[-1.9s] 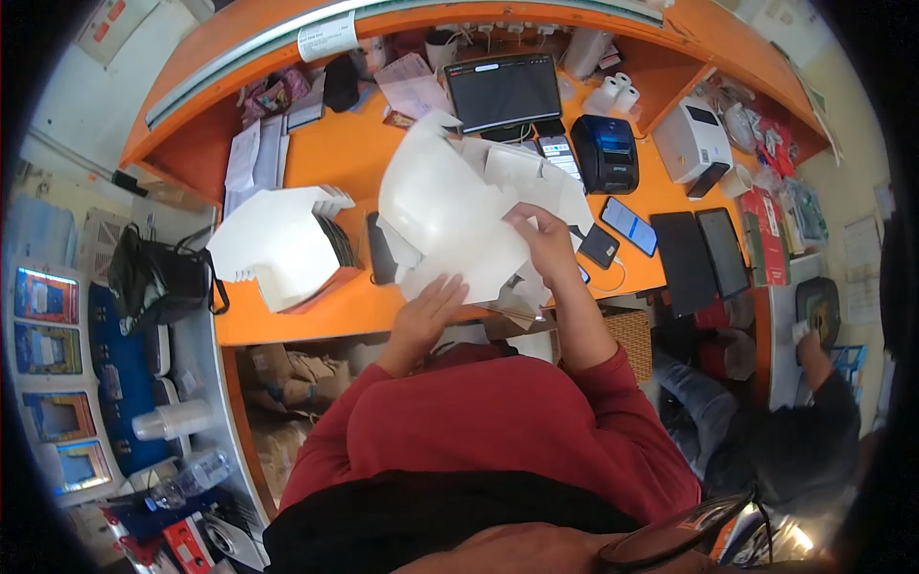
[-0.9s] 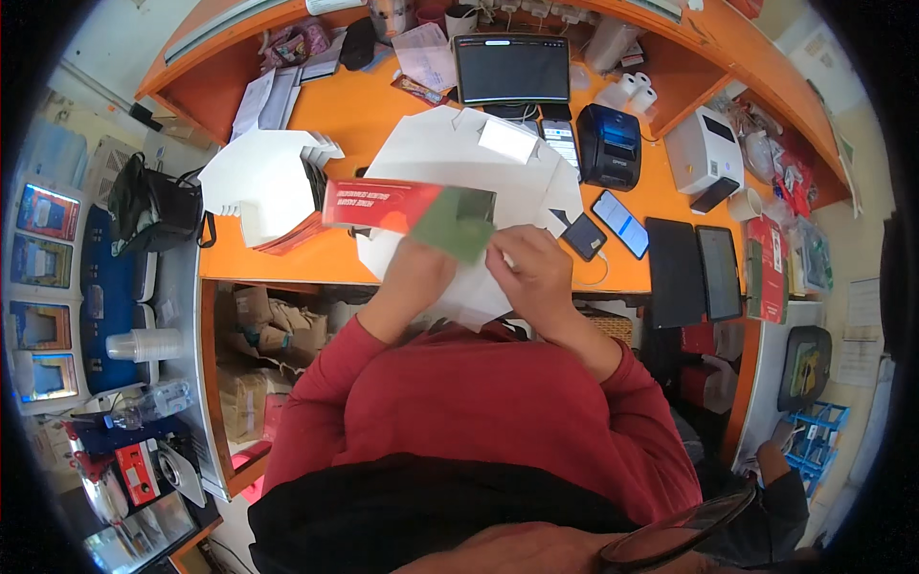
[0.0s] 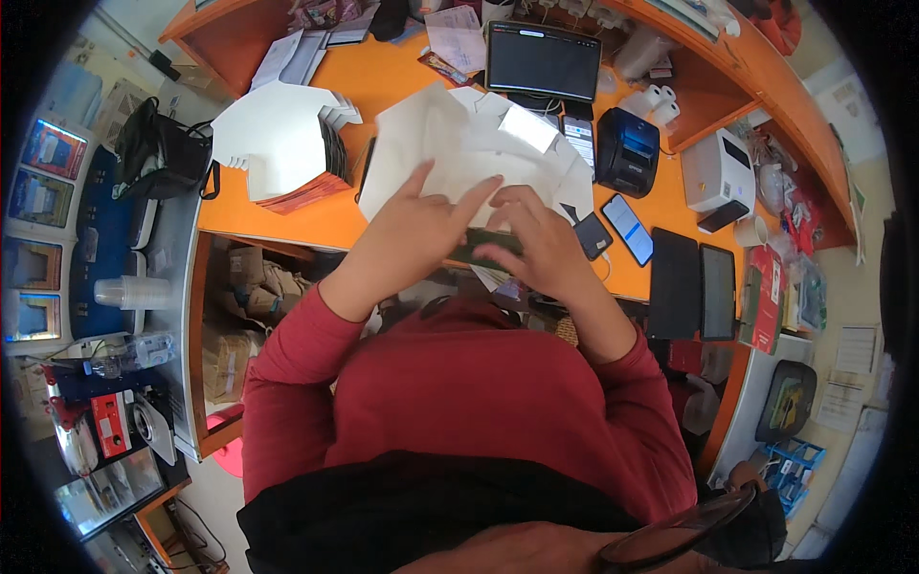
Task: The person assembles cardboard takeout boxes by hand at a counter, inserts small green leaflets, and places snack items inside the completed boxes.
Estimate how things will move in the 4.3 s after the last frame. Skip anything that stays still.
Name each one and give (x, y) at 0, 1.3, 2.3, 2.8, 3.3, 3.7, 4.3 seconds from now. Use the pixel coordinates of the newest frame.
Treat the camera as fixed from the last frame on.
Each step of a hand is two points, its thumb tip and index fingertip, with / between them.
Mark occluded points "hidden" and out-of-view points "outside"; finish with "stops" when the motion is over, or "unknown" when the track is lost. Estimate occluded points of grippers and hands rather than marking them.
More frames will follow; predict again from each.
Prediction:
red and green cardboard takeout box: (434, 179) (272, 141) (277, 136) (270, 144) (240, 131) (231, 130) (231, 130)
red and green cardboard takeout box: (531, 165) (531, 165) (531, 165) (531, 165) (417, 152) (386, 146) (328, 131)
left hand: (453, 235)/(498, 185) (260, 204)/(261, 186) (282, 213)/(276, 207) (281, 213)/(275, 206) (261, 194)/(244, 187) (300, 202)/(287, 181) (398, 174)/(402, 180)
right hand: (482, 248)/(492, 233) (291, 157)/(313, 142) (266, 189)/(272, 188) (248, 205)/(268, 201) (464, 217)/(473, 192) (464, 197)/(461, 183) (452, 230)/(465, 216)

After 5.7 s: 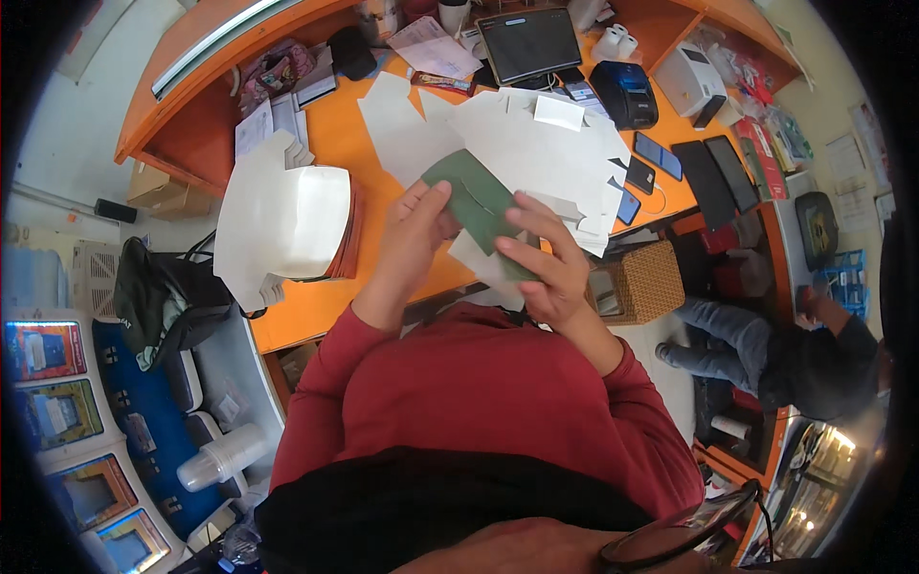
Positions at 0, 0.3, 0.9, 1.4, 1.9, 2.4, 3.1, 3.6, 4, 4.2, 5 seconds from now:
red and green cardboard takeout box: (452, 179) (443, 168) (460, 149) (477, 208) (480, 195) (442, 210) (468, 273) (461, 283) (367, 184) (315, 196) (266, 216)
left hand: (442, 180)/(466, 172) (467, 219)/(485, 208) (455, 241)/(470, 222) (460, 253)/(465, 235) (461, 252)/(465, 233) (482, 269)/(476, 235) (398, 259)/(398, 263) (393, 286)/(406, 282) (365, 252)/(390, 235) (343, 283)/(331, 259) (336, 286)/(324, 286)
right hand: (507, 283)/(497, 239) (481, 252)/(492, 209) (508, 244)/(554, 174) (515, 212)/(517, 206) (529, 208)/(533, 188) (504, 240)/(513, 221) (537, 282)/(534, 246) (528, 247)/(522, 212) (393, 283)/(388, 242) (344, 273)/(353, 247) (310, 267)/(312, 258)

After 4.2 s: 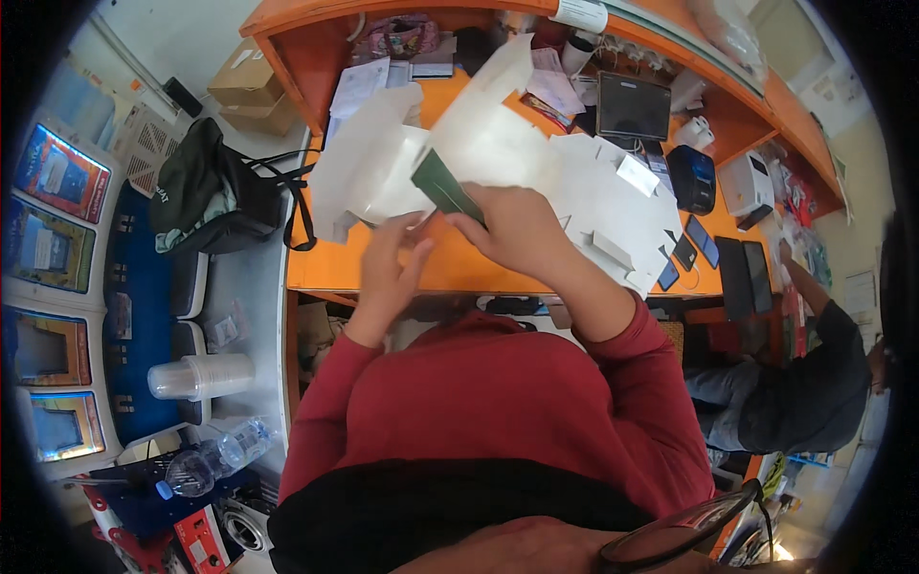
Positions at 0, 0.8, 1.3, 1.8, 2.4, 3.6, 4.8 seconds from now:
red and green cardboard takeout box: (481, 143) (386, 152) (398, 168) (393, 179) (386, 173) (393, 164) (393, 164)
red and green cardboard takeout box: (610, 208) (610, 208) (610, 208) (610, 208) (610, 208) (599, 210) (657, 193)
left hand: (431, 241)/(425, 216) (404, 248)/(395, 242) (408, 258)/(406, 251) (418, 259)/(415, 253) (413, 251)/(413, 249) (624, 246)/(624, 226) (651, 187)/(646, 178)
right hand: (451, 228)/(463, 210) (395, 217)/(396, 211) (398, 233)/(406, 233) (423, 146)/(429, 143) (475, 140)/(470, 139) (646, 243)/(638, 238) (741, 269)/(716, 222)

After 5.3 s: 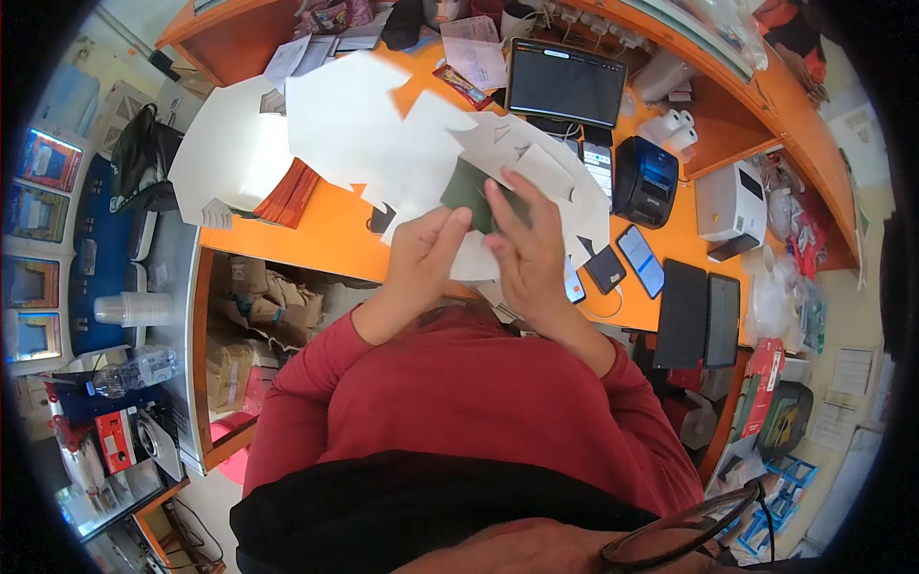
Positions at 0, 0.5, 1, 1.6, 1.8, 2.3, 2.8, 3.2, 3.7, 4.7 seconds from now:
red and green cardboard takeout box: (402, 158) (490, 221) (476, 208) (464, 235) (469, 273) (445, 293) (357, 146) (225, 144) (258, 146) (238, 146)
red and green cardboard takeout box: (546, 172) (546, 172) (546, 172) (546, 172) (546, 172) (546, 172) (546, 172) (546, 172) (546, 172) (457, 185)
left hand: (467, 219)/(480, 225) (453, 269)/(458, 255) (476, 287)/(480, 257) (409, 221)/(397, 188) (376, 237)/(369, 223) (385, 289)/(380, 289) (305, 191)/(327, 182) (264, 226)/(257, 213) (261, 227)/(253, 222) (275, 237)/(263, 225)
right hand: (485, 238)/(487, 189) (523, 223)/(529, 211) (508, 260)/(505, 253) (517, 269)/(534, 204) (518, 297)/(520, 228) (489, 287)/(482, 240) (337, 209)/(346, 160) (201, 211)/(208, 195) (243, 204)/(252, 200) (477, 244)/(481, 234)

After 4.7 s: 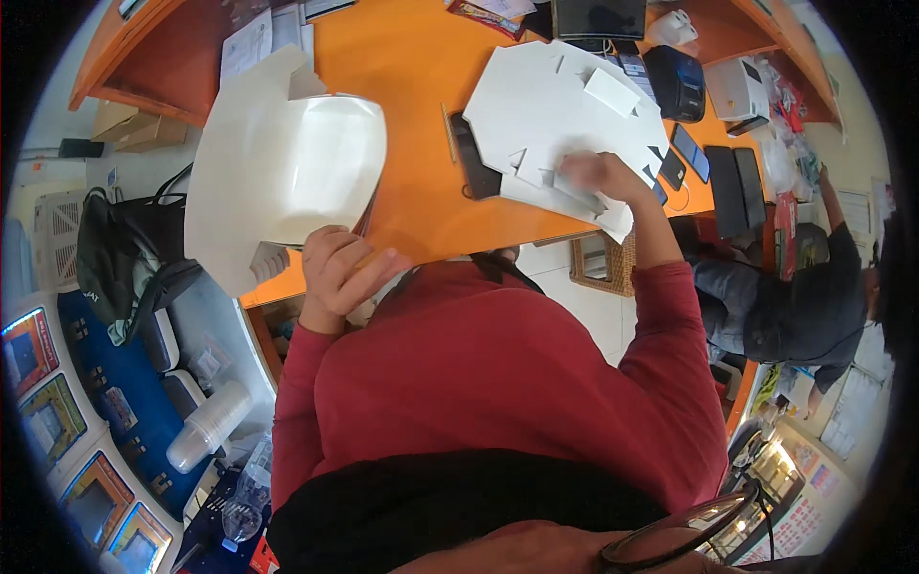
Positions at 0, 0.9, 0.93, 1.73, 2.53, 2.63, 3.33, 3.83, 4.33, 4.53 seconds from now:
red and green cardboard takeout box: (564, 129) (636, 156) (637, 156) (703, 133) (634, 201) (631, 200) (547, 219) (546, 209) (543, 252) (538, 257)
left hand: (402, 257)/(393, 251) (560, 146)/(567, 154) (563, 147)/(569, 155) (550, 103)/(555, 103) (536, 186)/(539, 173) (527, 221)/(527, 198) (479, 218)/(481, 213) (514, 243)/(528, 223) (471, 152)/(472, 126) (466, 190)/(454, 189)
right hand: (573, 178)/(568, 166) (649, 161)/(657, 151) (643, 154)/(652, 146) (669, 211)/(646, 163) (589, 229)/(624, 193) (577, 233)/(620, 200) (528, 241)/(534, 234) (543, 246)/(572, 227) (581, 284)/(592, 232) (580, 281)/(576, 240)

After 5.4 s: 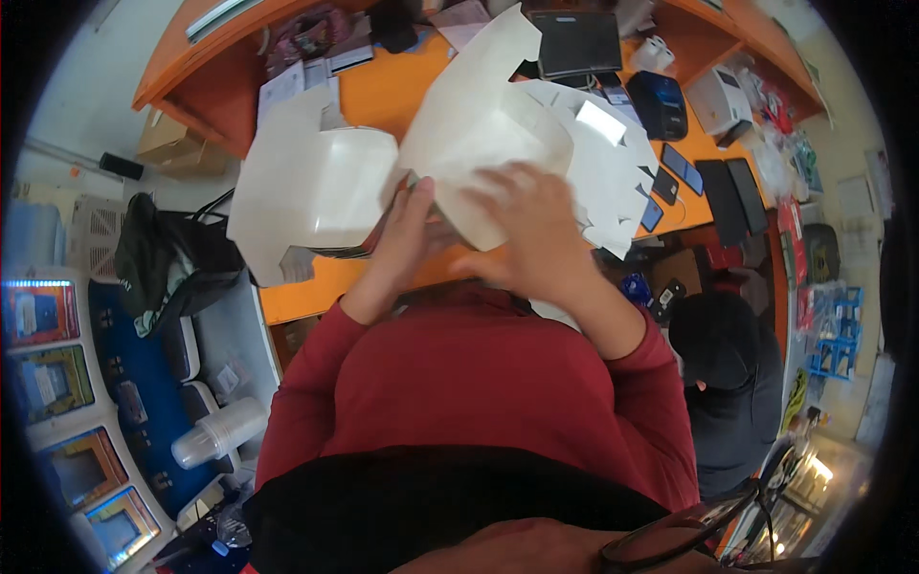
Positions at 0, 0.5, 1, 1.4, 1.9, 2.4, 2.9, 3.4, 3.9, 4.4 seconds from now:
red and green cardboard takeout box: (485, 136) (302, 167) (309, 176) (312, 186) (309, 186) (301, 186) stops
red and green cardboard takeout box: (603, 158) (603, 158) (603, 158) (603, 158) (564, 156) (564, 158) (569, 155) (548, 194) (556, 200) (576, 171)
left hand: (422, 179)/(445, 183) (357, 263)/(345, 252) (348, 262)/(339, 262) (351, 259)/(347, 261) (389, 267)/(374, 256) (509, 240)/(509, 213) (593, 236)/(599, 215) (599, 218)/(592, 209) (592, 191)/(594, 196) (614, 221)/(614, 220)
right hand: (483, 226)/(492, 176) (310, 260)/(312, 247) (338, 256)/(341, 242) (323, 266)/(338, 252) (561, 229)/(563, 198) (564, 224)/(561, 205) (575, 199)/(575, 200) (626, 206)/(624, 206) (616, 185)/(618, 181) (672, 117)/(633, 109)

